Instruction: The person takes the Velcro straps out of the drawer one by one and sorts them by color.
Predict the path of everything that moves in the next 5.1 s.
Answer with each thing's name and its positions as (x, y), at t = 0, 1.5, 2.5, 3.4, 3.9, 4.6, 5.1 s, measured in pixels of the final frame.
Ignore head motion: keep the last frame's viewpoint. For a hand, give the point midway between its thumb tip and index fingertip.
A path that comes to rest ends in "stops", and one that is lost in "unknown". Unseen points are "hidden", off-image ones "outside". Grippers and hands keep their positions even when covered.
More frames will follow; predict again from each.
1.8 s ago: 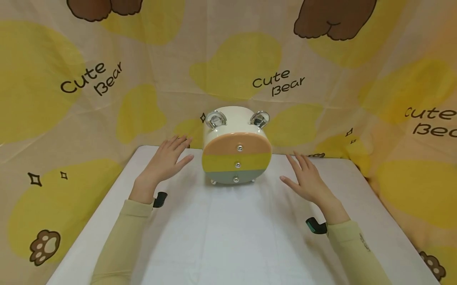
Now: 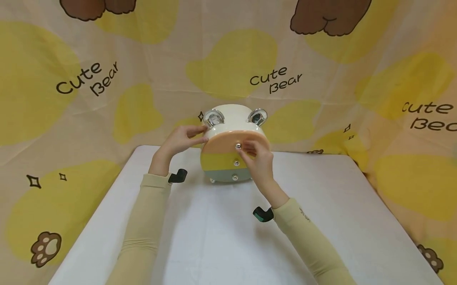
orange drawer with silver knob: (234, 142) (233, 143) (234, 148) (236, 152) (236, 153) (237, 156) (237, 158)
right hand: (237, 147) (235, 147) (236, 157) (238, 165) (238, 169) (238, 175) (240, 180)

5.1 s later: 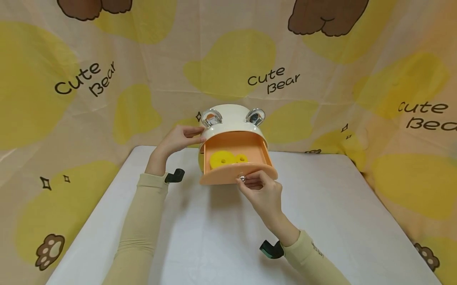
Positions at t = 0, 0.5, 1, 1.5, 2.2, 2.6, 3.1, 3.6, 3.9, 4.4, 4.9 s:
right hand: (240, 182) (240, 183) (240, 184) (257, 176) (270, 156) (262, 149) (246, 151) (241, 156) (240, 157) (238, 160) (238, 160)

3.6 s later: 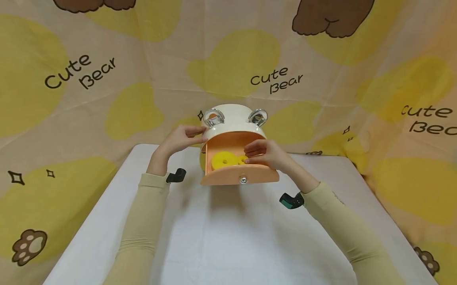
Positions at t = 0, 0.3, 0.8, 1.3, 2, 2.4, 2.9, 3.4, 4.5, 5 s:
small yellow Velcro strap roll: (243, 160) (243, 160) (243, 160) (243, 160) (253, 153) (267, 149) (284, 150) (293, 156) (295, 171) (294, 174)
right hand: (242, 156) (241, 157) (240, 160) (239, 161) (249, 156) (263, 152) (280, 151) (288, 157) (291, 171) (291, 174)

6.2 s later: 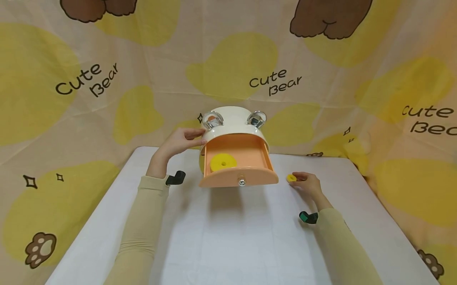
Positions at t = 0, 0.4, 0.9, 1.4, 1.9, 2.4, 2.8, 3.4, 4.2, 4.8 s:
right hand: (290, 178) (290, 178) (293, 179) (297, 177) (295, 170) (288, 159) (279, 152) (256, 149) (230, 158) (224, 161)

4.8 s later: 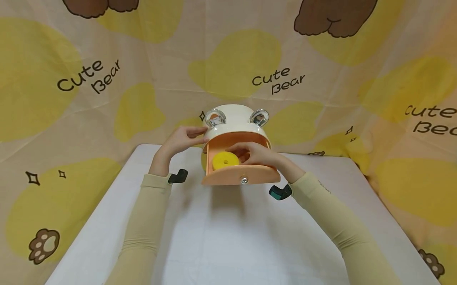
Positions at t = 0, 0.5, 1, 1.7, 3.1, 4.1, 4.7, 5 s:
large yellow Velcro strap roll: (226, 161) (226, 161) (230, 160) (244, 152) (287, 150) (307, 162) (313, 169) (314, 173)
right hand: (227, 159) (225, 160) (229, 160) (244, 152) (286, 151) (307, 163) (313, 170) (315, 174)

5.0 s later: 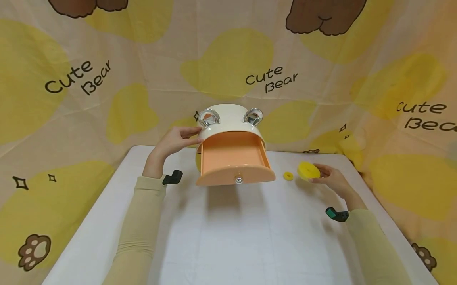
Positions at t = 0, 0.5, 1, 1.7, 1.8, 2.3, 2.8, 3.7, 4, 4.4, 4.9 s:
right hand: (310, 172) (310, 175) (305, 176) (304, 176) (304, 176) (304, 176) (309, 174) (303, 171) (294, 170) (285, 173) (268, 181)

